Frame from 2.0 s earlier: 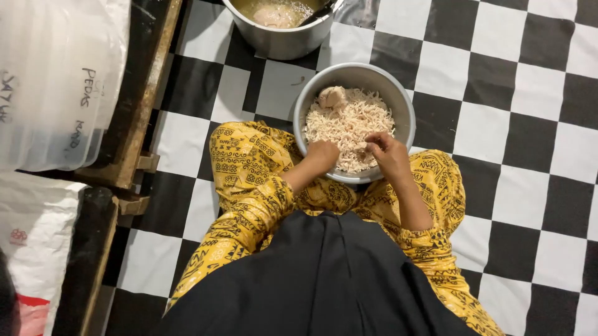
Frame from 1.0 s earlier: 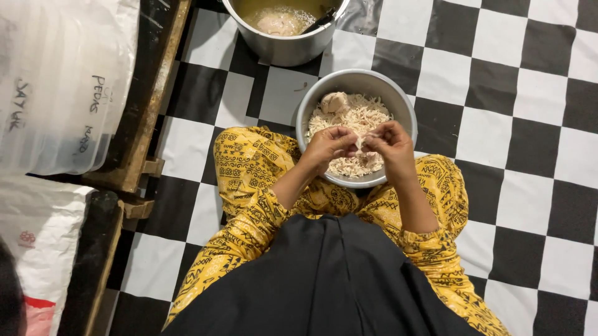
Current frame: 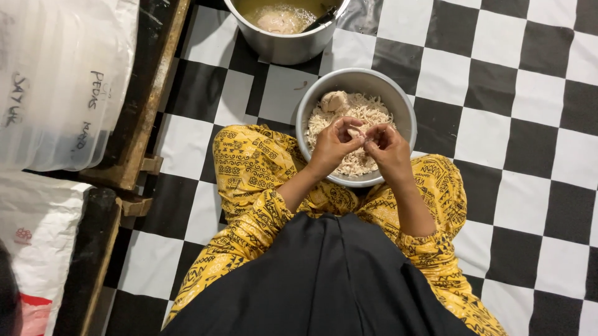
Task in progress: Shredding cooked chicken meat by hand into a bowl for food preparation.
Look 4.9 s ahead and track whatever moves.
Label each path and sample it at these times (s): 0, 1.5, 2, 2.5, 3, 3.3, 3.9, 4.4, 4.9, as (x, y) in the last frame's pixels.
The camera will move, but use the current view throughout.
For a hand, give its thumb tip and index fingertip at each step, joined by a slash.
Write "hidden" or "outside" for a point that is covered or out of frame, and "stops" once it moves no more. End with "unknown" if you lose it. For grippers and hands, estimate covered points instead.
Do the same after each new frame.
left hand: (367, 146)/(363, 130) (351, 139)/(354, 115) (353, 138)/(350, 100) (356, 140)/(347, 108) stops
right hand: (365, 144)/(366, 135) (378, 137)/(375, 129) (352, 141)/(359, 132) (363, 142)/(366, 130) (363, 140)/(365, 131) (369, 140)/(367, 133) (365, 142)/(366, 133) (367, 138)/(368, 130) (369, 138)/(366, 129)

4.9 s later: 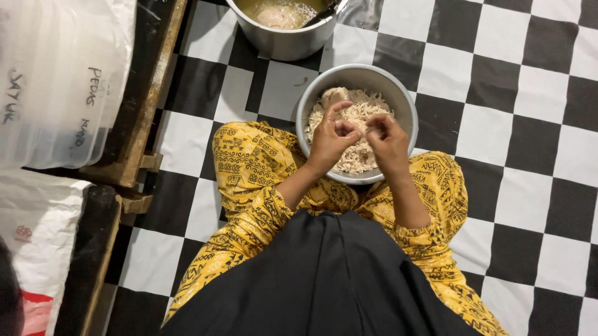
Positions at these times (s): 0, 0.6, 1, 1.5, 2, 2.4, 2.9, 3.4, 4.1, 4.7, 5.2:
small chunk of cooked chicken: hidden hidden hidden hidden hidden hidden hidden hidden (377, 135) (363, 131) (359, 134)
left hand: (359, 133)/(349, 102) (360, 138)/(353, 108) (356, 138)/(363, 107) (355, 134)/(348, 101) (357, 135)/(349, 99) (355, 132)/(345, 95) (363, 128)/(359, 92) (367, 150)/(373, 146) (344, 140)/(352, 131) (368, 137)/(362, 123) (360, 136)/(357, 122)
right hand: (372, 134)/(369, 126) (374, 132)/(371, 128) (362, 143)/(363, 133) (367, 138)/(366, 131) (361, 138)/(364, 132) (362, 140)/(365, 131) (370, 132)/(369, 123) (399, 137)/(401, 127) (379, 139)/(382, 127) (371, 133)/(375, 125) (369, 142)/(369, 131)

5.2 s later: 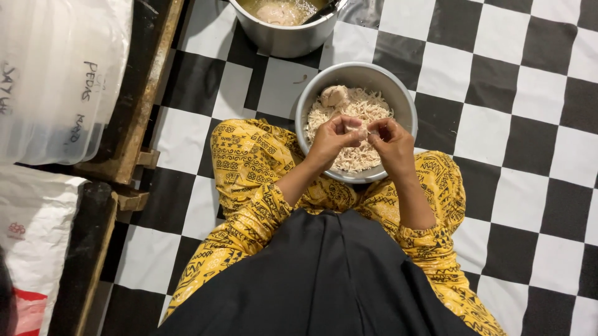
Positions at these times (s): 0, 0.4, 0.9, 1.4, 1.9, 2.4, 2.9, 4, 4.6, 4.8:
small chunk of cooked chicken: (360, 133) (353, 128) (351, 126) (353, 122) (347, 117) (346, 129) (358, 135) (357, 132) (360, 127) (361, 129)
left hand: (361, 134)/(358, 120) (362, 136)/(358, 119) (364, 135)/(355, 107) (366, 133)/(360, 105) (350, 126)/(353, 107) (353, 137)/(350, 120) (355, 127)/(361, 125) (361, 135)/(361, 120) (361, 130)/(360, 118) (365, 132)/(365, 121)
right hand: (369, 140)/(370, 129) (378, 138)/(377, 131) (377, 136)/(372, 131) (371, 130)/(371, 120) (353, 143)/(350, 140) (355, 141)/(356, 135) (365, 137)/(368, 133) (377, 125)/(381, 119) (371, 135)/(370, 128) (368, 134)/(373, 127)

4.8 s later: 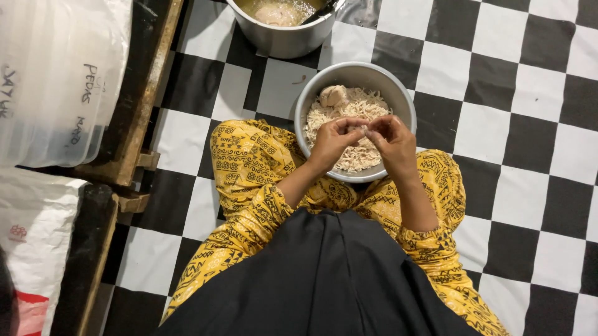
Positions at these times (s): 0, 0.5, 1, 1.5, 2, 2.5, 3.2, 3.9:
small chunk of cooked chicken: (361, 129) (348, 128) (359, 130) (365, 133) (365, 131) (362, 131) (361, 132) (357, 131)
right hand: (368, 134)/(373, 127) (378, 132)/(374, 123) (367, 140)/(373, 127) (378, 132)/(376, 127) (381, 131)/(374, 125) (387, 133)/(376, 129) (368, 140)/(367, 129) (360, 140)/(361, 129)

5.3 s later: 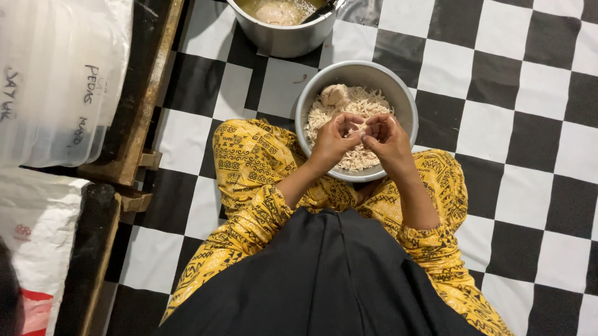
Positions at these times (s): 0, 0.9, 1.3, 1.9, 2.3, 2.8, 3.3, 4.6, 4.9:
left hand: (363, 135)/(361, 121) (357, 133)/(361, 115) (362, 138)/(362, 114) (361, 130)/(361, 121) (366, 134)/(364, 120) (366, 136)/(366, 120) (365, 138)/(366, 120) (341, 138)/(341, 134) (349, 139)/(352, 125)
right hand: (363, 139)/(369, 123) (367, 132)/(367, 127) (365, 139)/(365, 126) (382, 132)/(375, 125) (368, 138)/(364, 130) (375, 134)/(370, 128) (376, 134)/(370, 128) (382, 130)/(378, 128) (379, 145)/(377, 138)

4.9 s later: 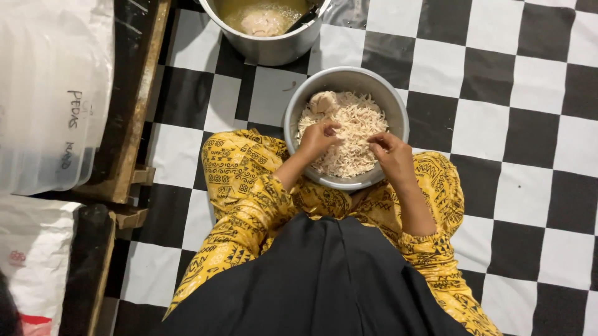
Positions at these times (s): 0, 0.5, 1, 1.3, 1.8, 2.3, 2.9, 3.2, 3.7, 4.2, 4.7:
small strip of cooked chicken: hidden (369, 130) (347, 138) (350, 138) (351, 135) (356, 134) (350, 135) (350, 139) (347, 139) (343, 137) (348, 133)
left hand: (340, 143)/(342, 128) (348, 138)/(348, 125) (349, 140)/(347, 129) (348, 141)/(350, 129) (352, 141)/(353, 128) (347, 133)/(350, 123) (350, 137)/(354, 123) (350, 144)/(352, 118) (347, 140)/(337, 109) (345, 140)/(338, 111) (346, 138)/(346, 115)
right hand: (370, 148)/(367, 142) (368, 136)/(367, 123) (349, 147)/(353, 131) (357, 143)/(356, 132) (352, 140)/(357, 132) (365, 137)/(363, 127) (363, 134)/(357, 134) (355, 144)/(358, 134) (352, 145)/(357, 138) (367, 137)/(358, 133) (366, 136)/(358, 130)

